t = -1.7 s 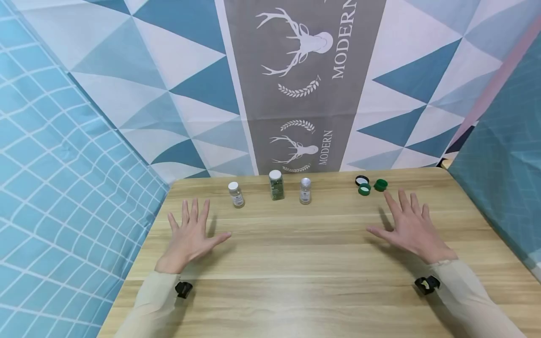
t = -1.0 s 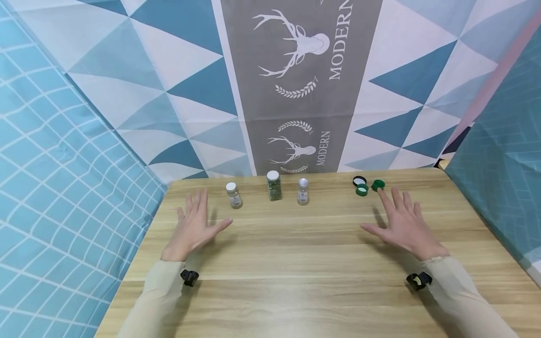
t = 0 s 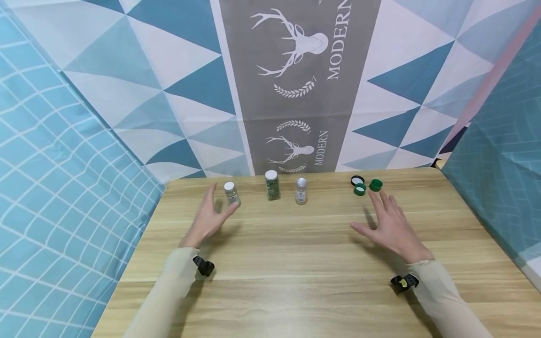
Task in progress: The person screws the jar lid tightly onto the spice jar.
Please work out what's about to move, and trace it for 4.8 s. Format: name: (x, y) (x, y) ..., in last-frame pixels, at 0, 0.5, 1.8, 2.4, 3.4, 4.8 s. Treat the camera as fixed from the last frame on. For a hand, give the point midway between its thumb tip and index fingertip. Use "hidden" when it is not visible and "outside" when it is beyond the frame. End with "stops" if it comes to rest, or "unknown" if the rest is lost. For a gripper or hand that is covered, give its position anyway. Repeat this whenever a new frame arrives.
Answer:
small glass spice jar with white top: (232, 195) (232, 195) (234, 195) (241, 199) (254, 208) (267, 215)
left hand: (218, 193) (223, 188) (228, 189) (235, 196) (250, 207) (263, 215)
right hand: (360, 207) (349, 210) (326, 212) (315, 209) (298, 214) (265, 215)

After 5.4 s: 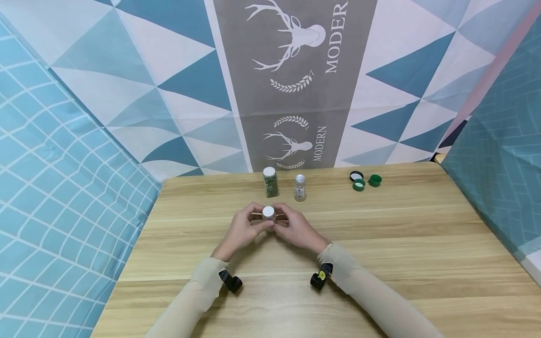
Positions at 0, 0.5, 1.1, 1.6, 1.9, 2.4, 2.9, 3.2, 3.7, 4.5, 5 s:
small glass spice jar with white top: (269, 217) (272, 220) (278, 224) (284, 228) (288, 230) (294, 233) (299, 235) stops
left hand: (265, 220) (269, 224) (275, 229) (281, 233) (285, 235) (290, 238) (296, 241) (298, 242) stops
right hand: (265, 219) (267, 224) (273, 230) (279, 235) (283, 237) (288, 241) (294, 244) (296, 245) stops

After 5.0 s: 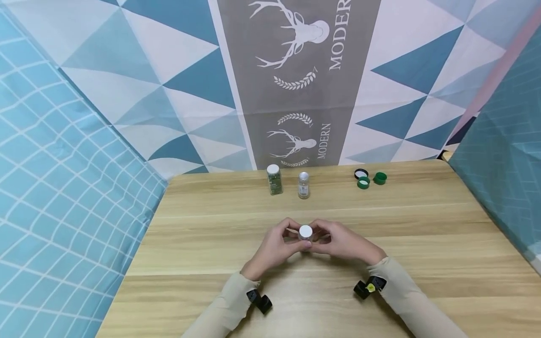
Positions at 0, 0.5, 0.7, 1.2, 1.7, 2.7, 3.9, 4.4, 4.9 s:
right hand: (302, 243) (316, 224) (328, 213) (363, 174) (378, 161) (358, 178) (359, 180) (358, 181) (354, 183)

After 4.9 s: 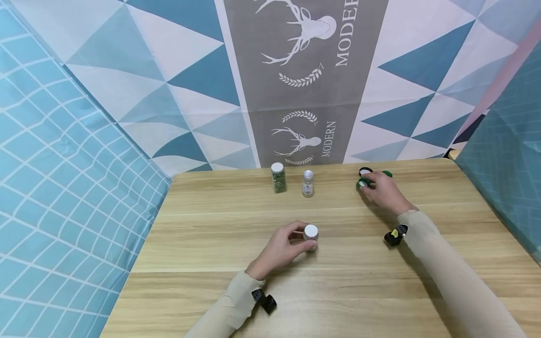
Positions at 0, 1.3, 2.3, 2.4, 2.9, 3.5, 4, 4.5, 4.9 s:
green jar lid with white liner: (363, 184) (357, 193) (351, 198) (350, 199) (349, 200) (346, 202) (343, 207) (337, 213) (333, 218)
right hand: (359, 182) (353, 191) (348, 197) (347, 198) (345, 199) (341, 203) (337, 207) (331, 214) (326, 220)

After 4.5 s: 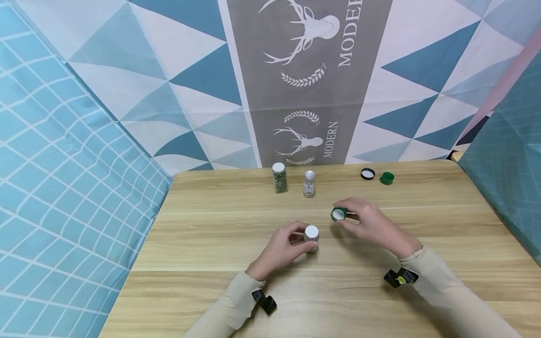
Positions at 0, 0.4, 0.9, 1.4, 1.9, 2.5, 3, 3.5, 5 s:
green jar lid with white liner: (338, 214) (334, 219) (329, 224) (327, 226) (326, 229) (326, 229) (322, 228) (316, 228) (312, 234)
right hand: (332, 215) (327, 221) (322, 227) (320, 231) (319, 233) (314, 233) (311, 233) (308, 233) (304, 236)

